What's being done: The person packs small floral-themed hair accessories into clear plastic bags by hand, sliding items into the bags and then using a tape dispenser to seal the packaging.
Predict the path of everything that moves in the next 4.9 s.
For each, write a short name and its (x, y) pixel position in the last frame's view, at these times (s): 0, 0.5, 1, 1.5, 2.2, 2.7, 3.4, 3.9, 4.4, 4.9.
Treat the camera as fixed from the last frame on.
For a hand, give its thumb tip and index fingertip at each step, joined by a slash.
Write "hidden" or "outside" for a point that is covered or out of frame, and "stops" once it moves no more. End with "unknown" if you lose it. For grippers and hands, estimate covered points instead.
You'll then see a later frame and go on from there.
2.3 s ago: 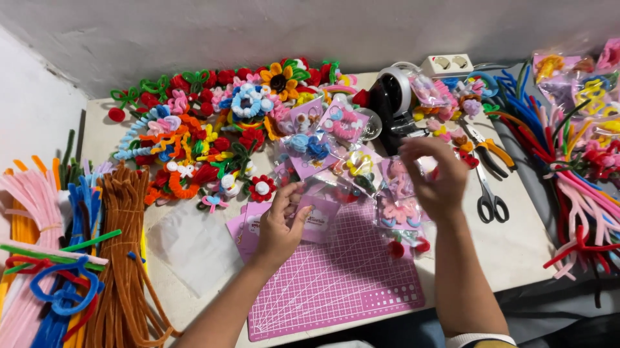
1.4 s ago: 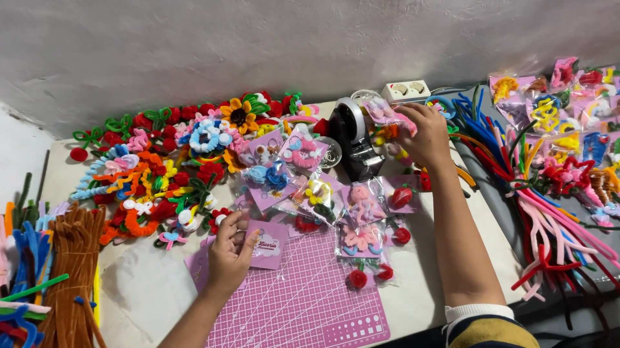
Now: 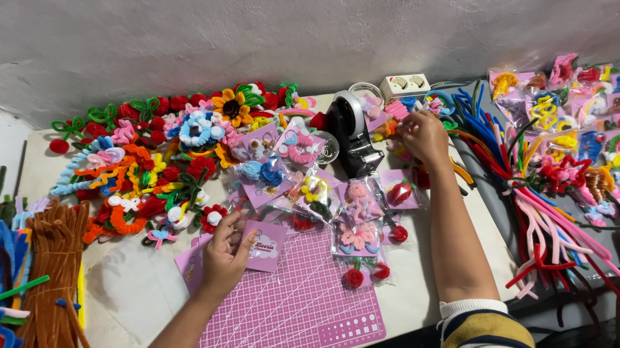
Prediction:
clear plastic bag with pink backing card: (263, 246) (264, 246) (265, 246) (266, 247) (261, 245) (251, 241) (256, 247) (259, 246) (253, 244) (254, 238)
pink and yellow heart hair clip: (406, 153) (406, 153) (406, 153) (406, 155) (407, 158) (296, 268) stops
pink and lavender flower hair clip: hidden hidden hidden hidden (409, 143) (289, 257) (299, 251) (299, 255) (288, 188) (264, 189)
left hand: (254, 238)/(244, 213) (255, 238)/(245, 213) (256, 239)/(247, 213) (257, 238)/(248, 213) (248, 236)/(239, 213) (236, 231)/(224, 209) (243, 237)/(246, 215) (252, 240)/(246, 220) (256, 242)/(238, 214) (260, 242)/(247, 217)
right hand: (402, 129)/(403, 126) (419, 122)/(416, 119) (423, 130)/(415, 133) (388, 139)/(408, 129) (405, 151)/(396, 155) (296, 259)/(295, 259) (297, 237)/(287, 227) (306, 239)/(293, 243) (293, 181)/(287, 169) (267, 174)/(261, 162)

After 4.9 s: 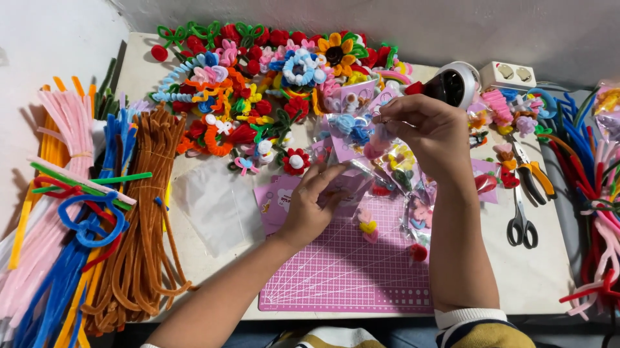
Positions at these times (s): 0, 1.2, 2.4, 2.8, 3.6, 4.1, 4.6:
pink and lavender flower hair clip: (378, 141) (352, 166) (342, 177) (343, 173) (341, 178) (350, 187) (353, 188)
left hand: (349, 193)/(348, 165) (338, 184)/(327, 152) (339, 185)/(322, 151) (338, 187)/(320, 151) (340, 184)/(318, 138) (346, 193)/(329, 143) (347, 200)/(330, 151)
right hand: (384, 127)/(385, 113) (359, 149)/(345, 147) (348, 167)/(325, 148) (356, 175)/(350, 153) (350, 162)/(345, 168) (363, 177)/(350, 173) (361, 184)/(350, 183)

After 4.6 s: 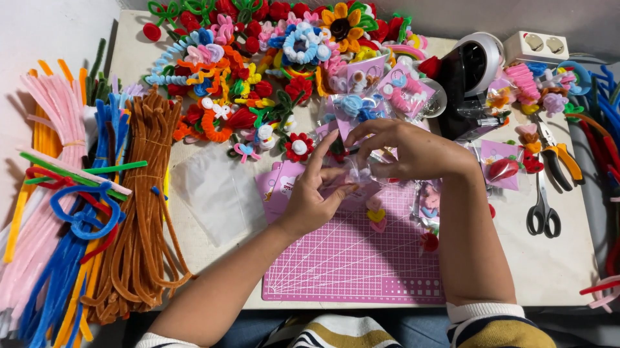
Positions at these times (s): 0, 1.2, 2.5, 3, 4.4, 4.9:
clear plastic bag with pink backing card: (356, 182) (357, 179) (354, 178) (354, 174) (347, 174) (348, 165)
pink and lavender flower hair clip: (358, 175) (352, 170) (348, 169) (348, 173) stops
left hand: (353, 188)/(334, 135) (343, 178)/(326, 129) (355, 178)/(332, 127) (352, 181)/(332, 129) (336, 170)/(317, 129) (347, 177)/(321, 118)
right hand: (368, 171)/(356, 170) (362, 164)/(357, 157) (366, 158)/(363, 155) (365, 144)/(361, 139) (355, 179)/(354, 163) (362, 156)/(356, 150)

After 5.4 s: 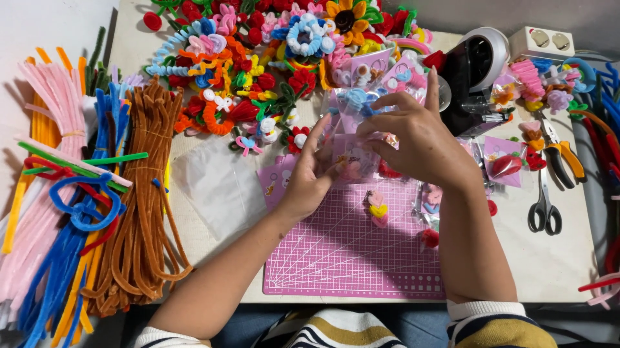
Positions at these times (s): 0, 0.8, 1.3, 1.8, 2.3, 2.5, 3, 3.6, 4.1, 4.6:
clear plastic bag with pink backing card: (353, 158) (342, 137) (333, 138) (328, 139) (327, 132) (339, 146) (350, 159) (357, 165) (358, 166) (348, 156)
pink and lavender flower hair clip: (351, 167) (341, 146) (335, 142) (332, 141) (327, 131) (340, 144) (354, 170) (364, 176) (365, 173) (352, 162)
left hand: (347, 167)/(328, 115) (336, 161)/(312, 109) (326, 160)/(307, 116) (324, 155)/(296, 111) (312, 141)/(288, 100) (320, 150)/(302, 105) (339, 161)/(324, 103) (342, 168)/(332, 115) (348, 169)/(336, 114) (331, 158)/(314, 117)
right hand: (368, 145)/(361, 139) (357, 146)/(362, 137) (343, 163)/(345, 140) (345, 146)/(343, 132) (351, 147)/(347, 137) (420, 147)/(387, 139) (366, 173)/(353, 159) (375, 179)/(369, 164) (381, 173)/(369, 152) (381, 160)/(375, 153)

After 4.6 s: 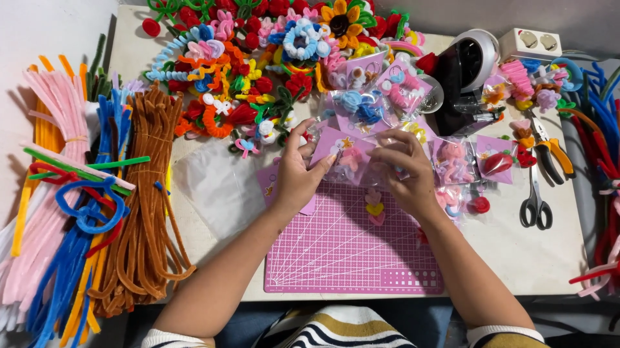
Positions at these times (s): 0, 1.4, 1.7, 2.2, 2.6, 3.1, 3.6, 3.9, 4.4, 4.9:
clear plastic bag with pink backing card: (344, 157) (346, 155) (348, 158) (347, 159) (346, 158) (339, 150) (334, 145) (334, 145) (343, 150) (350, 158)
pink and yellow heart hair clip: (375, 208) (375, 208) (375, 208) (375, 208) (375, 208) (372, 212) (413, 187) (394, 166) (384, 167) (368, 164)
pink and lavender flower hair clip: (348, 162) (349, 167) (341, 171) (344, 176) (340, 176) (335, 168) (329, 164) (329, 163) (339, 170) (348, 176)
left hand: (328, 159)/(310, 119) (330, 150)/(327, 127) (330, 146)/(336, 120) (339, 163)/(331, 132) (333, 159)/(321, 129) (325, 151)/(314, 122) (320, 143)/(306, 110) (320, 142)/(305, 109) (326, 154)/(312, 118) (336, 163)/(318, 134)
right hand: (376, 160)/(370, 153) (370, 180)/(362, 167) (362, 181)/(350, 172) (361, 183)/(350, 165) (382, 176)/(362, 168) (391, 214)/(361, 204) (417, 194)/(418, 176) (405, 175)/(411, 167) (394, 170)/(398, 174) (386, 164)/(382, 165)

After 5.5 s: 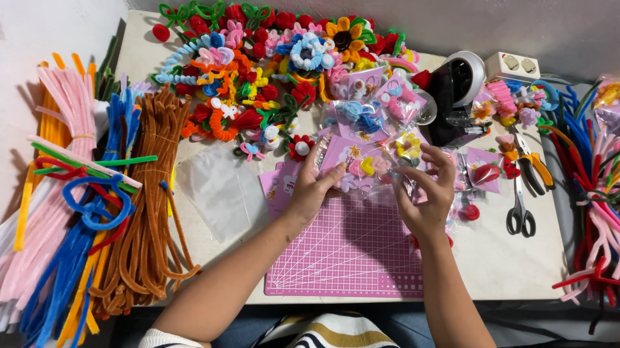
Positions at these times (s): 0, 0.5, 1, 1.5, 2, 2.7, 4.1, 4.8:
clear plastic bag with pink backing card: (353, 164) (359, 170) (354, 172) (357, 178) (353, 175) (356, 177) (365, 179) (359, 178)
pink and yellow heart hair clip: (366, 167) (375, 171) (354, 171) (357, 174) (351, 172) (357, 171) (355, 187) (347, 182)
pink and lavender flower hair clip: (349, 182) (355, 186) (353, 188) (356, 195) (354, 191) (356, 190) (376, 188) (367, 183)
left hand: (335, 165)/(320, 142) (343, 175)/(327, 141) (352, 176)/(338, 156) (354, 178)/(348, 172) (352, 178)/(346, 169) (349, 171)/(345, 161) (352, 169)/(358, 161) (349, 164)/(347, 156)
right hand: (399, 175)/(397, 168) (384, 176)/(393, 174) (365, 186)/(371, 180) (383, 173)/(388, 168) (387, 177)/(381, 167) (366, 206)/(382, 156) (387, 159)/(390, 133) (370, 165)/(372, 160)

